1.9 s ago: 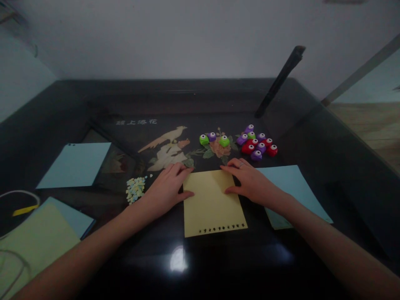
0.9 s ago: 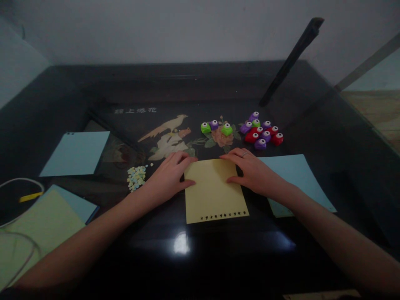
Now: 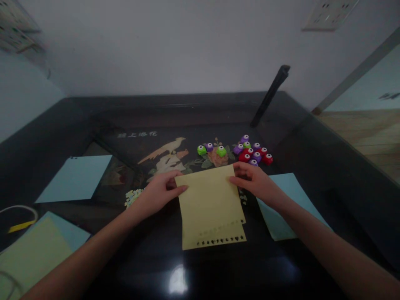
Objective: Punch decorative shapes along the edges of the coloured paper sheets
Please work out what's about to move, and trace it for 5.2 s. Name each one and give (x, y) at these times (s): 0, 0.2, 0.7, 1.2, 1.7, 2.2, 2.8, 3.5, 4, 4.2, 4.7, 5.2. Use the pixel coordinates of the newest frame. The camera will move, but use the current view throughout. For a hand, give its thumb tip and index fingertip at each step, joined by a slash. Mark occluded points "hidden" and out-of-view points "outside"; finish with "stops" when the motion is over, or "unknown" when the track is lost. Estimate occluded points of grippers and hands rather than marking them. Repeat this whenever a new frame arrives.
yellow paper sheet: (211, 201) (208, 185) (210, 178) (209, 177) (193, 161) (166, 153) (177, 157) (231, 154) (227, 155) stops
green craft punch: (221, 151) (221, 151) (221, 151) (221, 151) (221, 151) (221, 151) (229, 153) (266, 194) (261, 195) stops
left hand: (187, 187)/(187, 184) (185, 179)/(183, 175) (201, 202)/(196, 211) (204, 206)/(200, 212) (198, 193)/(196, 200) (182, 174)/(187, 185) (190, 180)/(193, 193) (242, 185)/(240, 192) (238, 190)/(236, 199) stops
right hand: (228, 180)/(224, 175) (229, 183)/(228, 182) (232, 175)/(231, 178) (231, 173)/(229, 175) (245, 156)/(239, 159) (226, 150)/(227, 148) (228, 158)/(228, 154) (261, 203)/(256, 185) (258, 202)/(254, 192) stops

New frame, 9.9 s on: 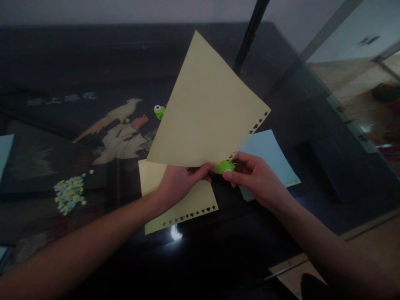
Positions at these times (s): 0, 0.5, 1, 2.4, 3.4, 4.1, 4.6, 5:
yellow paper sheet: (206, 110) (206, 110) (205, 108) (194, 103) (198, 117) (184, 100) (158, 82) (157, 81)
green craft punch: (226, 167) (226, 168) (225, 168) (226, 166) (242, 156) (243, 150) (254, 136) (241, 124)
left hand: (212, 165)/(209, 172) (211, 166)/(208, 175) (211, 167)/(208, 176) (205, 157)/(204, 171) (207, 156)/(213, 167) (199, 144)/(205, 149) (180, 126)/(186, 138) (180, 126)/(186, 139)
right hand: (220, 176)/(223, 168) (220, 176)/(223, 168) (220, 175)/(222, 167) (224, 169)/(219, 159) (247, 142)/(222, 162) (249, 142)/(236, 148) (245, 140)/(246, 128) (239, 128)/(239, 123)

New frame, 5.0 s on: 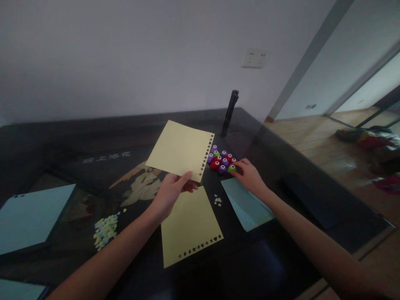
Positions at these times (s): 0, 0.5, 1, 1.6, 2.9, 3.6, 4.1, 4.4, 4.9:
yellow paper sheet: (181, 150) (190, 154) (203, 164) (209, 172) (254, 193) (253, 196) (244, 198) stops
left hand: (192, 173)/(196, 181) (196, 178)/(199, 185) (202, 190)/(202, 196) (187, 170)/(188, 166) (226, 183)/(227, 180) (225, 183)/(226, 180) (212, 177)/(212, 173) (176, 198)/(175, 191) (170, 212)/(169, 197)
right hand: (231, 171)/(231, 168) (228, 169)/(229, 165) (235, 155)/(230, 158) (226, 169)/(225, 169) (269, 193)/(269, 185) (267, 195)/(265, 189) (268, 189)/(265, 187) (233, 192)/(228, 188) (201, 199)/(196, 185)

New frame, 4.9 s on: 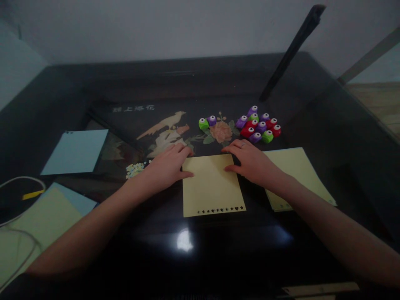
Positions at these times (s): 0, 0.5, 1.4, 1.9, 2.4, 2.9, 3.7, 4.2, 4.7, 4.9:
yellow paper sheet: (212, 184) (212, 183) (218, 161) (237, 175) (257, 174) (274, 157) (275, 154) (283, 150) (293, 145) (314, 136)
green craft punch: (203, 124) (203, 124) (203, 124) (203, 124) (203, 124) (203, 123) (201, 125) (209, 115) (234, 136) (238, 145)
left hand: (192, 173)/(192, 158) (191, 161)/(191, 161) (190, 142)/(191, 138) (212, 169)/(217, 167) (222, 145)/(222, 151) (208, 124)/(207, 115) (203, 130)/(203, 123) (211, 124)/(208, 115) (234, 136)/(239, 131) (246, 149)/(249, 142)
right hand: (226, 167)/(222, 152) (227, 166)/(223, 155) (231, 157)/(228, 155) (250, 172)/(245, 172) (262, 176)/(254, 176) (278, 164)/(271, 165) (279, 164)/(272, 163) (283, 160)/(278, 158) (293, 158)/(287, 154) (306, 152)/(300, 148)

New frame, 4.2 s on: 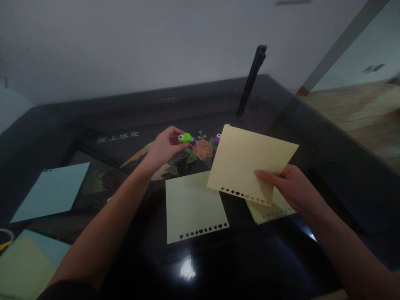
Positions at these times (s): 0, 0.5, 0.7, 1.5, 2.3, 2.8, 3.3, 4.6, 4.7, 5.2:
yellow paper sheet: (249, 164) (255, 159) (267, 150) (283, 136) (283, 139) (274, 144) stops
green craft punch: (185, 137) (210, 154) (214, 163) (228, 170) (226, 170) stops
left hand: (189, 145)/(185, 138) (210, 154)/(214, 150) (221, 165)/(223, 159) (233, 179)/(233, 169) (233, 178)/(232, 167) stops
right hand: (254, 172)/(252, 170) (261, 169)/(258, 166) (269, 163)/(266, 159) (275, 159)/(277, 157) (276, 163)/(279, 158) (271, 166)/(272, 162) stops

